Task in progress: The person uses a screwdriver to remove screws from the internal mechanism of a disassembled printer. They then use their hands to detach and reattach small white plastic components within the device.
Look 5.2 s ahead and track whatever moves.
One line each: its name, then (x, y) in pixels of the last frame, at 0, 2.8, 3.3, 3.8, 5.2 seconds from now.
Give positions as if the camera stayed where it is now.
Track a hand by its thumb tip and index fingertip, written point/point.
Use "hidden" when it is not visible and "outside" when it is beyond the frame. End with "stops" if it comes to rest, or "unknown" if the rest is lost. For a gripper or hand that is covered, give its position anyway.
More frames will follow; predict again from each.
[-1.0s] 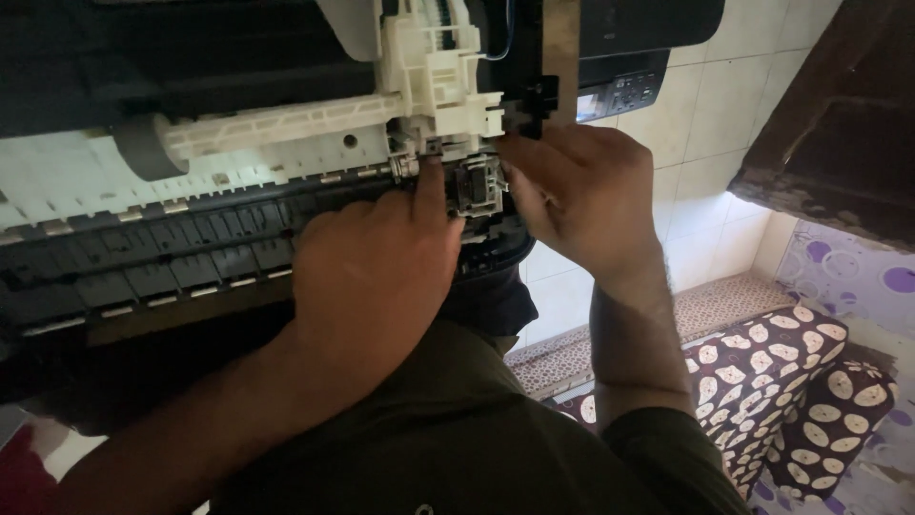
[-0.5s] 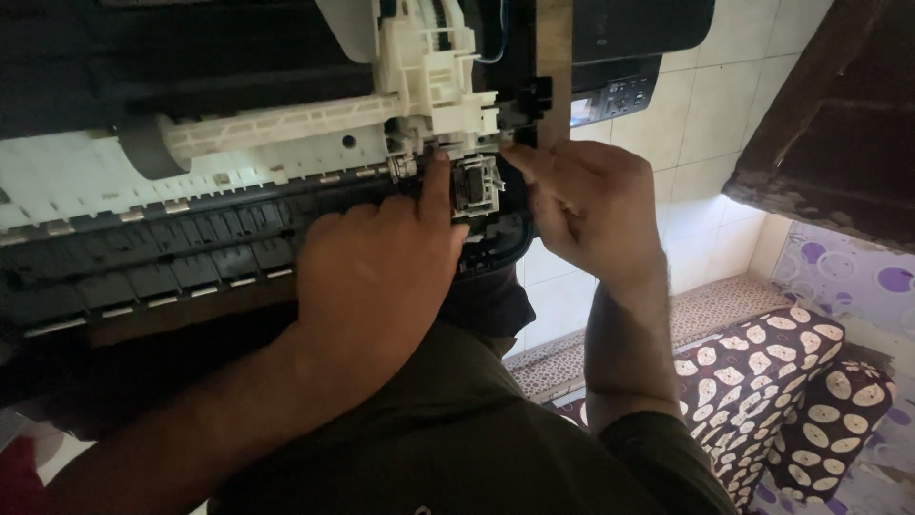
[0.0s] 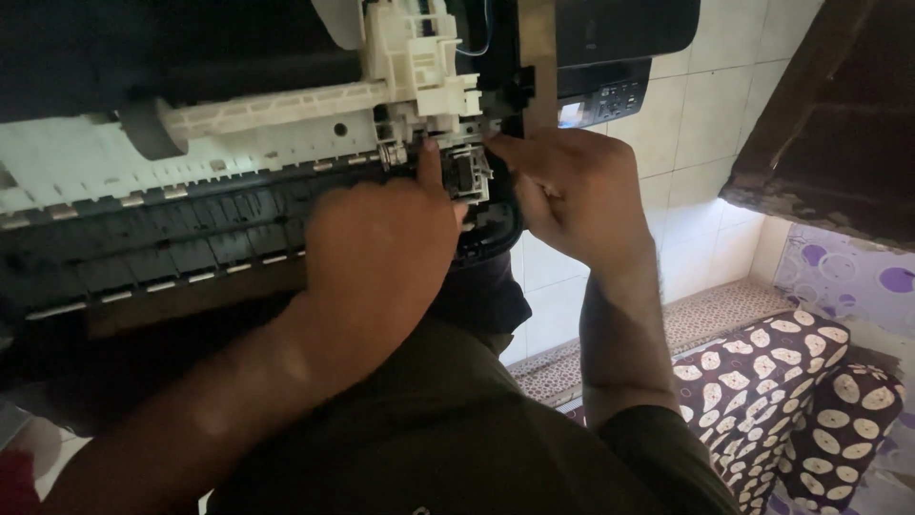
black and white sliding printhead cap assembly: (463, 172) (463, 172) (463, 172) (463, 172) (446, 179)
right hand: (523, 159)/(490, 146) (437, 140)/(451, 91) (509, 197)/(486, 170) (496, 185)/(525, 166) (487, 171)/(509, 179)

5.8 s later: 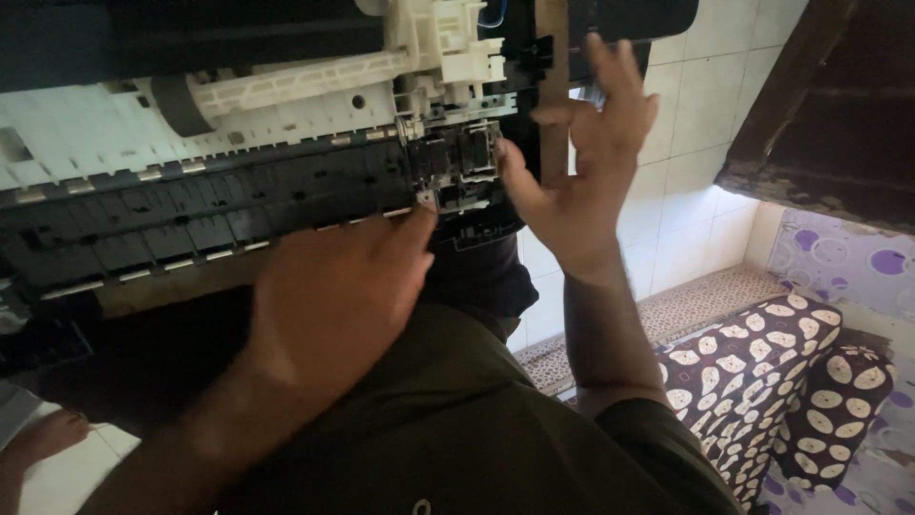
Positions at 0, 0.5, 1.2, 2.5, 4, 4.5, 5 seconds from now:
black and white sliding printhead cap assembly: (462, 152) (483, 149) (477, 151) (456, 152) stops
left hand: (421, 260)/(426, 216) (446, 280)/(444, 219) (451, 283)/(444, 217) (442, 288)/(436, 221) unknown
right hand: (510, 140)/(536, 124) (540, 140)/(559, 120) (530, 131)/(569, 86) (462, 236)/(440, 122) (480, 197)/(525, 66) (491, 189)/(542, 91) (534, 219)/(599, 137)

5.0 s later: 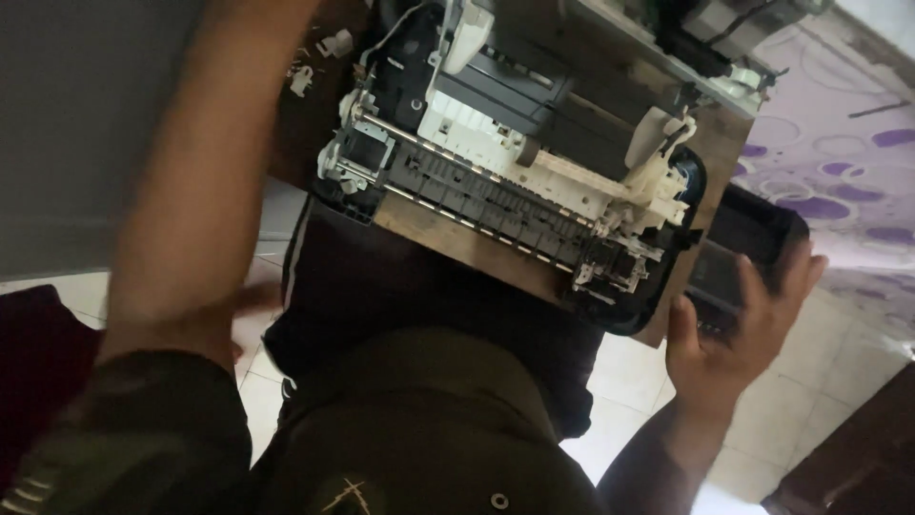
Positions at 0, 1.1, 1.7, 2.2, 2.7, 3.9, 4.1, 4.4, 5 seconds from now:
black and red multi-bit screwdriver: hidden (786, 321) (753, 299) (766, 308) (864, 348) (778, 280) (770, 277) (761, 270) (832, 292)
left hand: outside (297, 81)/(299, 54) (326, 108)/(323, 83) (320, 110)/(325, 89) (347, 154)/(339, 150) (598, 245)/(602, 237) (593, 249)/(602, 239) (587, 249)/(609, 218) (590, 245)/(607, 227)
right hand: (678, 294)/(744, 257) (759, 329)/(757, 284) (724, 305)/(722, 264) (730, 316)/(740, 277) (838, 351)/(831, 311) (733, 284)/(738, 245) (722, 280)/(728, 242) (699, 267)/(720, 233) (772, 276)/(803, 259)

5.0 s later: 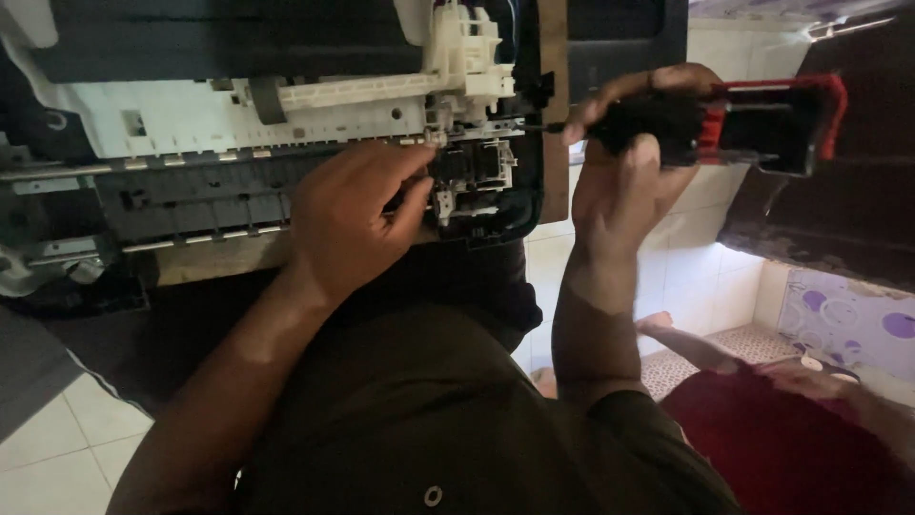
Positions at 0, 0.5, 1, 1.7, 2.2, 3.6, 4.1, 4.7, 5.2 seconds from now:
black and red multi-bit screwdriver: (703, 126) (665, 105) (655, 93) (628, 94) (626, 103) (635, 104) (642, 124) (652, 92) (650, 81)
left hand: (427, 176)/(430, 149) (423, 178)/(431, 155) (423, 168)/(433, 153) (421, 175)/(434, 157) (422, 176)/(435, 159) (424, 184)/(435, 162) stops
right hand: (631, 134)/(661, 91) (593, 115)/(618, 73) (580, 110)/(605, 60) (548, 121)/(571, 72) (559, 132)/(632, 22) (607, 123)/(661, 47) (598, 136)/(653, 75) (595, 77)/(653, 50) (601, 78)/outside

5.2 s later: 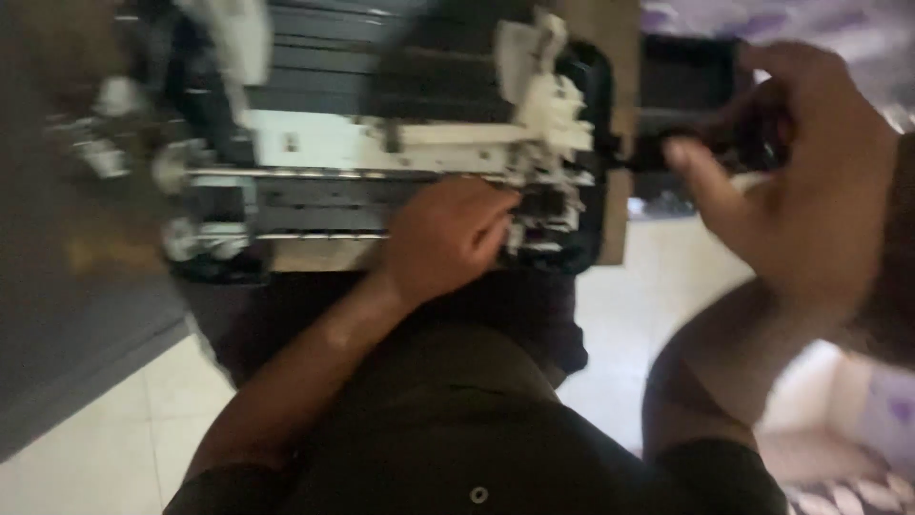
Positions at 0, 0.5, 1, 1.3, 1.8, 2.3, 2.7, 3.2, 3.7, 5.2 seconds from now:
right hand: (674, 137)/(740, 70) (681, 162)/(747, 66) (682, 174)/(723, 98) (652, 161)/(709, 107) (669, 158)/(737, 87) (667, 165)/(754, 115) (671, 163)/(741, 83) (675, 144)/(737, 115) (667, 146)/(752, 100) (676, 144)/(743, 116)

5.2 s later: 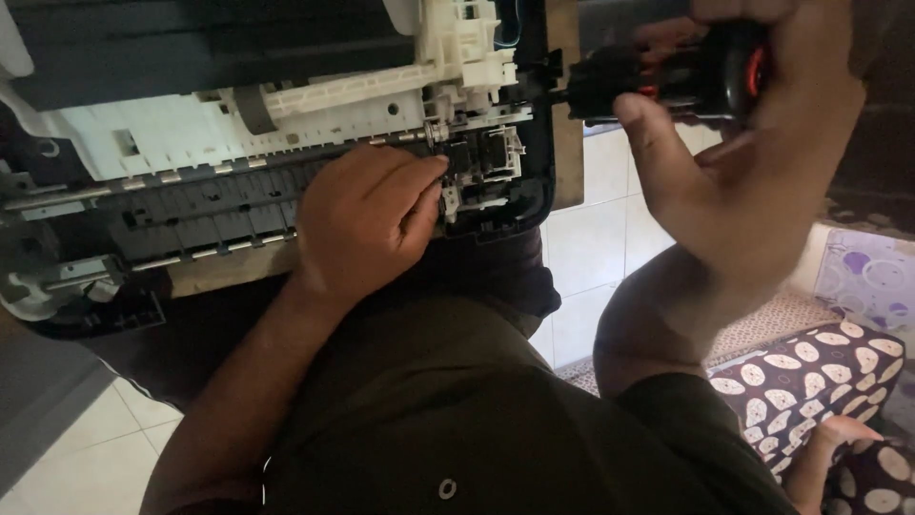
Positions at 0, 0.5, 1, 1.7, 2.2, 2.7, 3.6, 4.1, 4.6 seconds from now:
black and red multi-bit screwdriver: (668, 79) (665, 80) (660, 116) (695, 99) (688, 123) (673, 121) (665, 109) (666, 96) (673, 100)
left hand: (434, 175)/(441, 163) (435, 177)/(443, 164) (430, 183)/(443, 166) outside outside outside outside outside outside
right hand: (618, 71)/(702, 23) (609, 43)/(722, 6) (560, 110)/(636, 40) (698, 126)/(701, 98) (682, 154)/(696, 108) (680, 137)/(694, 100) (678, 121)/(676, 92) (679, 97)/(681, 61) (703, 95)/(681, 54)

